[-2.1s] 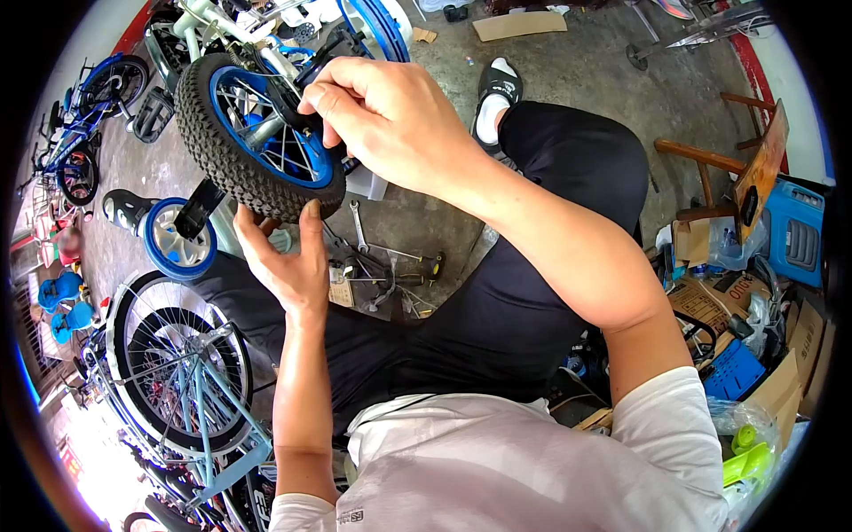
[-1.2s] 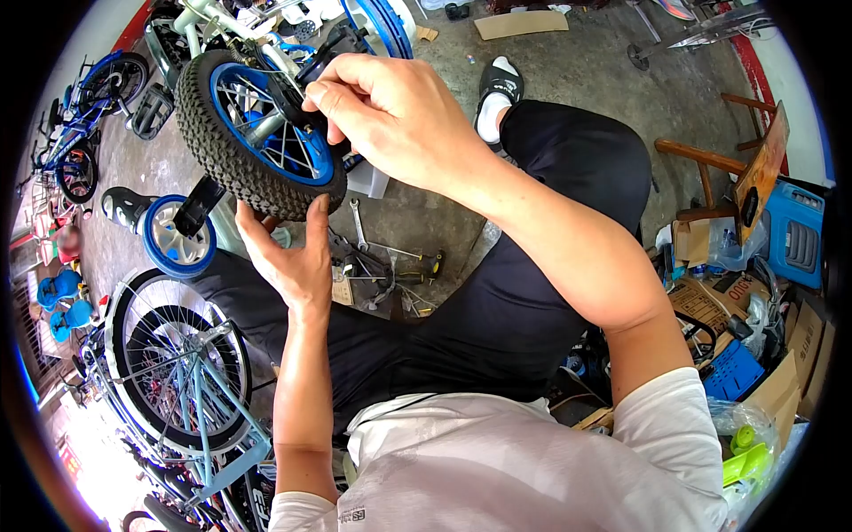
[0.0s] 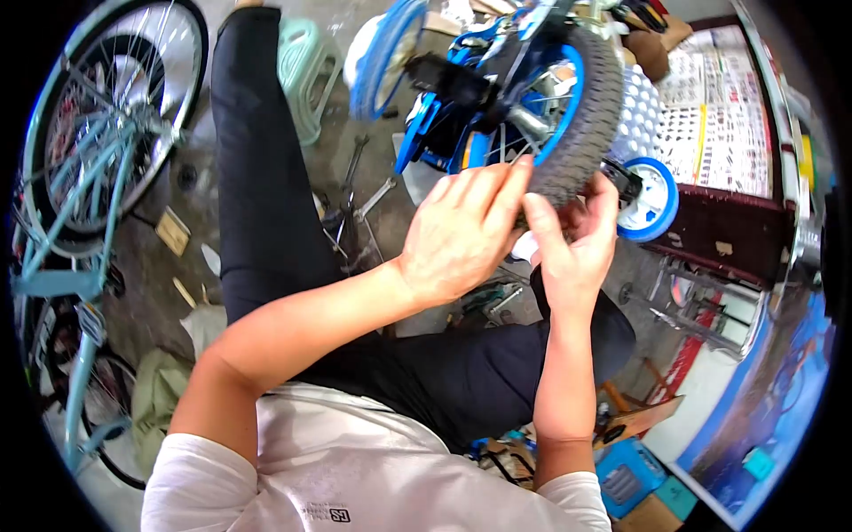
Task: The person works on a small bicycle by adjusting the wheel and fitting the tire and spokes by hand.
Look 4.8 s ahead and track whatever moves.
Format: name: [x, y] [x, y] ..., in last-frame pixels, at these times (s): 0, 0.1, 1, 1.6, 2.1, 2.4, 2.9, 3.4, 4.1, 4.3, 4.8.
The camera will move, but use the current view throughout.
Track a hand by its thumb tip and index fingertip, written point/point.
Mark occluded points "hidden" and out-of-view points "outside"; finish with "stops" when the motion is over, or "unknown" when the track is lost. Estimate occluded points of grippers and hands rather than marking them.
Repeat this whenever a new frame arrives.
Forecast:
small bicycle wheel with blue rim and black tire: [543, 122] [539, 122] [528, 132] [540, 133] stops
left hand: [513, 227]/[526, 159] [512, 225]/[522, 159] [438, 176]/[442, 158] [463, 161]/[463, 146] [469, 167]/[468, 152] [480, 162]/[475, 146] [476, 162]/[471, 146] [462, 166]/[457, 150] [477, 162]/[482, 146] stops
right hand: [531, 199]/[573, 167] [532, 192]/[560, 167] [547, 182]/[562, 160] [552, 177]/[568, 158] [553, 170]/[565, 145] [576, 147]/[586, 126] [610, 141]/[595, 129] [613, 142]/[604, 131] [596, 127]/[595, 127] stops

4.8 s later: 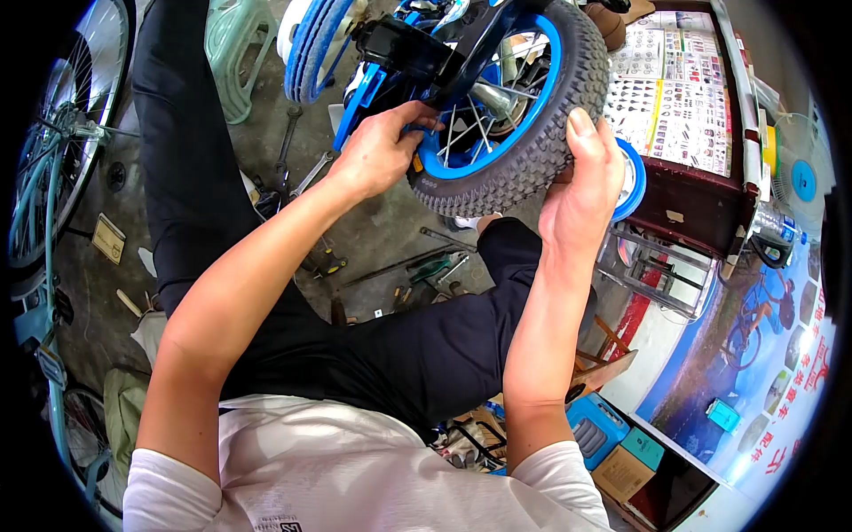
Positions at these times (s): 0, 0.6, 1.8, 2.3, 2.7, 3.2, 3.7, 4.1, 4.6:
left hand: [418, 137]/[433, 118] [404, 124]/[408, 107] [438, 142]/[432, 135] [439, 141]/[437, 133] [433, 142]/[431, 136] [438, 139]/[435, 132] [435, 141]/[433, 132] [431, 156]/[427, 151] [466, 160]/[471, 148]
right hand: [576, 112]/[567, 110] [572, 111]/[564, 112] [579, 84]/[561, 85] [579, 85]/[561, 93] [579, 86]/[561, 88] [579, 87]/[563, 90] [569, 166]/[544, 138] [541, 194]/[520, 169] [536, 188]/[554, 150]

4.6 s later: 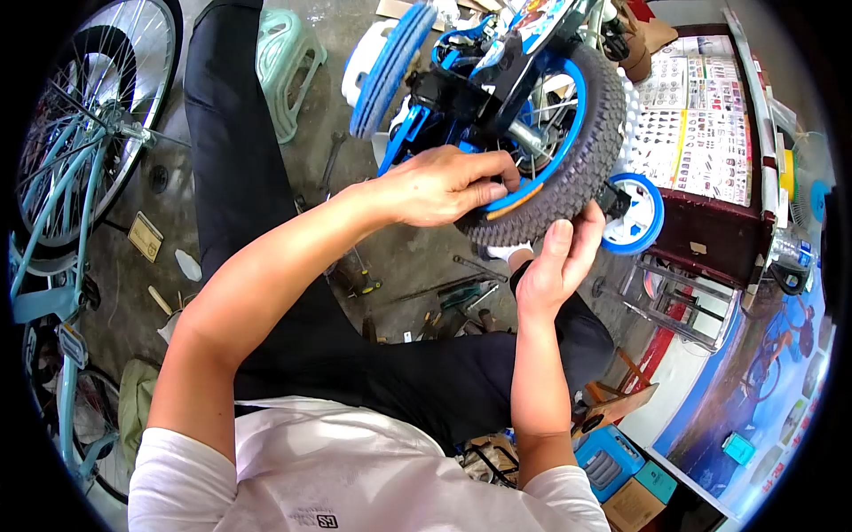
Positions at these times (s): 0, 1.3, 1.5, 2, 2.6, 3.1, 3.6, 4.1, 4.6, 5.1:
left hand: [502, 196]/[506, 185] [509, 199]/[501, 200] [511, 199]/[504, 197] [502, 191]/[521, 186] [501, 196]/[505, 198] [500, 200]/[503, 202] [501, 194]/[502, 194] [502, 196]/[506, 197] [499, 197]/[505, 197] [453, 171]/[465, 166]
right hand: [562, 223]/[579, 189] [563, 237]/[585, 204] [566, 241]/[582, 199] [572, 249]/[568, 201] [567, 251]/[565, 202] [563, 248]/[566, 204] [556, 244]/[558, 196] [561, 247]/[562, 199] [565, 245]/[561, 192] [579, 270]/[576, 212]

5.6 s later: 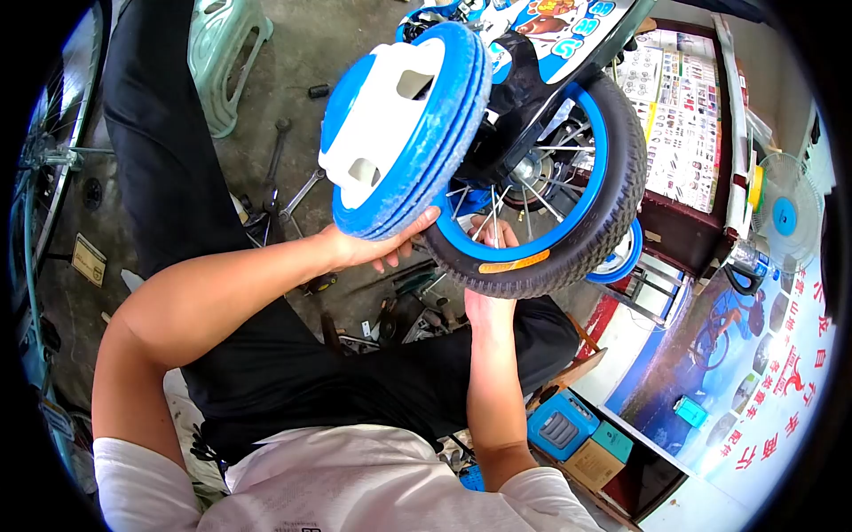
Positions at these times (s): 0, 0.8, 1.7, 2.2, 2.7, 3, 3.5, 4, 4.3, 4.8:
right hand: [493, 230]/[478, 221] [456, 215]/[455, 211] stops

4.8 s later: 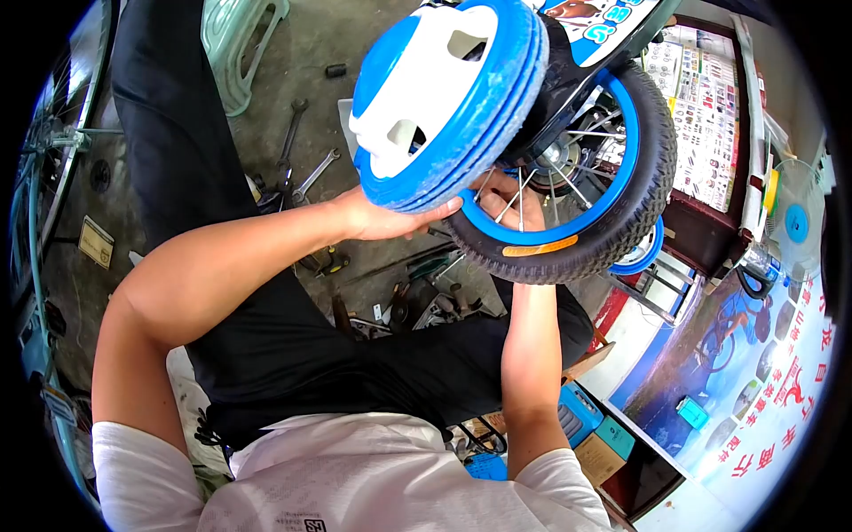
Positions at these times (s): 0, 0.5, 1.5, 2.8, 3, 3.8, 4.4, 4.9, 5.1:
left hand: [468, 200]/[439, 216] [467, 200]/[437, 216] [465, 200]/[439, 213] [464, 200]/[439, 203] [455, 182]/[442, 196] [469, 198]/[437, 182] [472, 199]/[435, 181] [470, 198]/[445, 187] [471, 199]/[444, 190]
right hand: [476, 193]/[476, 190] [477, 190]/[472, 188] [478, 193]/[474, 190] [511, 216]/[498, 205] [509, 210]/[497, 198] [498, 202]/[489, 193] [490, 192]/[481, 185] [476, 184]/[474, 174] [476, 182]/[471, 171]

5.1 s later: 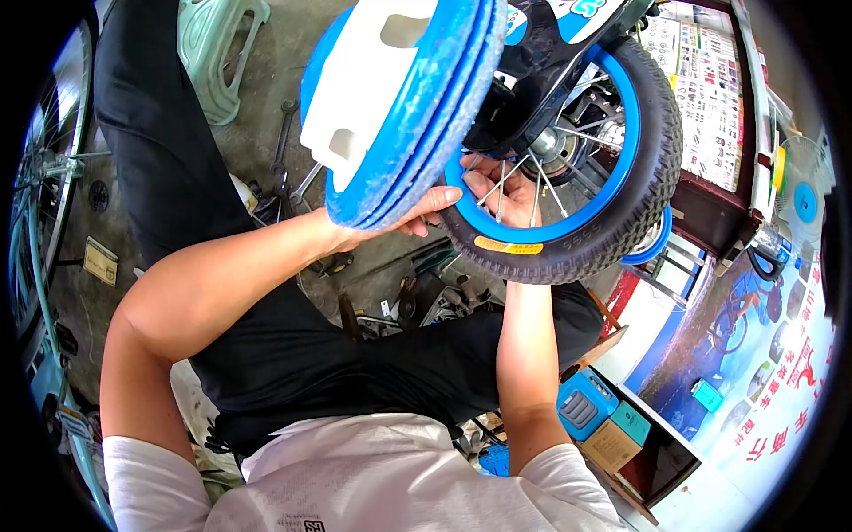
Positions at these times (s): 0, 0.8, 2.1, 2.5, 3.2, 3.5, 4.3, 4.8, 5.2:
left hand: [463, 194]/[438, 185] [449, 182]/[436, 181] [458, 188]/[422, 212] [458, 192]/[423, 213] [462, 191]/[430, 211] [462, 190]/[427, 211] [466, 197]/[431, 215] [463, 198]/[425, 234] [465, 197]/[437, 233]
right hand: [469, 175]/[465, 163] [465, 172]/[463, 168] [516, 216]/[509, 214] [500, 208]/[493, 203] [497, 210]/[488, 210] [499, 204]/[491, 212] [505, 181]/[500, 191] [485, 181]/[483, 189] [497, 180]/[491, 199]

